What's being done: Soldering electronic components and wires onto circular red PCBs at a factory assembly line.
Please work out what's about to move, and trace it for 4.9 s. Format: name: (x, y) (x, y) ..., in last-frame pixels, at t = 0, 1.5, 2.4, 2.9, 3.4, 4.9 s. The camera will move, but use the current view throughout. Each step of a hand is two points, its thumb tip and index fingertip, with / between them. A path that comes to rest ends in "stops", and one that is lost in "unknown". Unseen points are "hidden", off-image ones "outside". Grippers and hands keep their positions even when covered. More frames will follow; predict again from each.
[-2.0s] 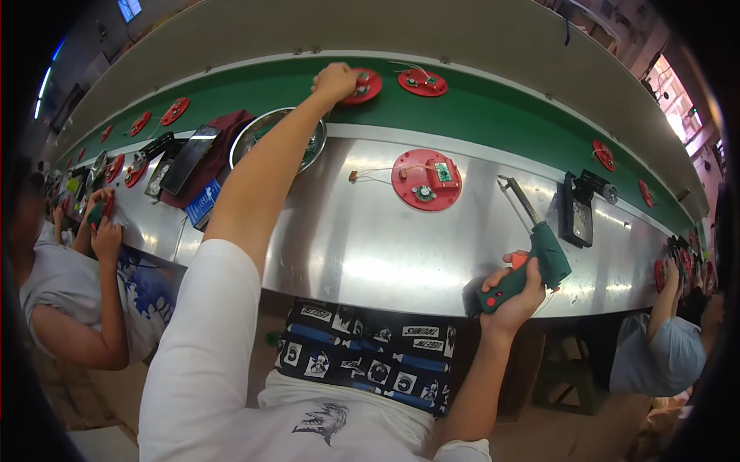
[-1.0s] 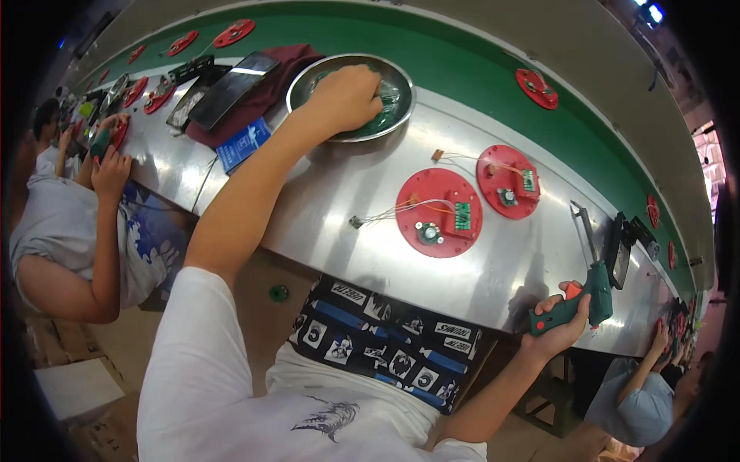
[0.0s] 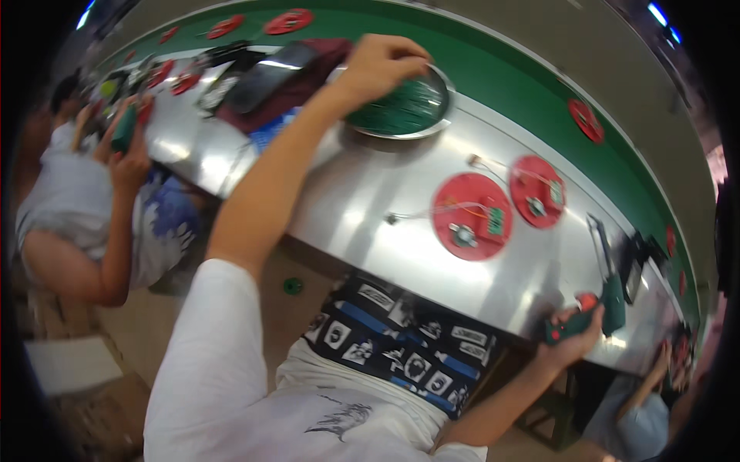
green soldering gun: (610, 305) (616, 284) (559, 321) (560, 318) (569, 312) (606, 317)
short green wire: (430, 66) hidden (492, 220) (493, 222) hidden hidden
left hand: (425, 64)/(426, 62) (435, 73)/(447, 73) (481, 231)/(484, 225) (482, 228)/(485, 222) unknown
right hand: (605, 309)/(586, 297) (610, 306)/(592, 297) (533, 334)/(545, 308) (532, 332)/(542, 309) (550, 330)/(553, 303) (590, 323)/(571, 308)

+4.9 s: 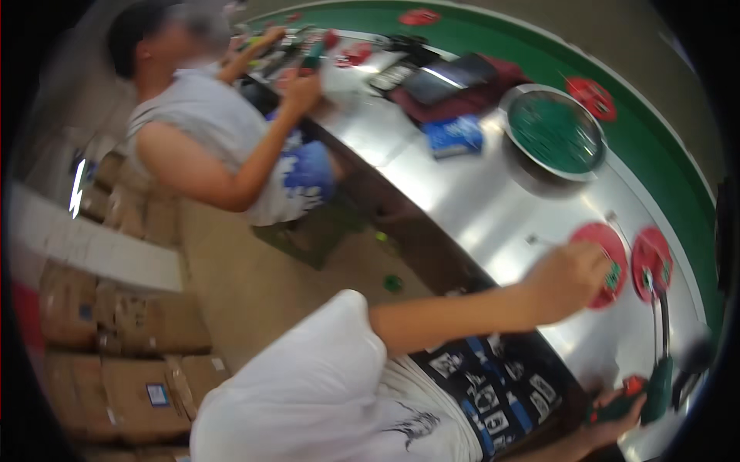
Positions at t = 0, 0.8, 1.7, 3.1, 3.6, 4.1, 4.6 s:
green soldering gun: (658, 387) (657, 367) (658, 366) (625, 376) (646, 388) (664, 375) (667, 380)
left hand: (584, 278)/(587, 270) (582, 273)/(585, 262) (589, 259)/(592, 244) (579, 268)/(581, 264) (580, 267)/(581, 263) (575, 263)/(584, 257) (574, 261)/(582, 253)
right hand: (643, 389)/(633, 370) (641, 379)/(639, 362) (627, 379)/(639, 370) (598, 386)/(618, 355) (624, 396)/(635, 363) (653, 382)/(647, 364) (658, 385)/(650, 366)

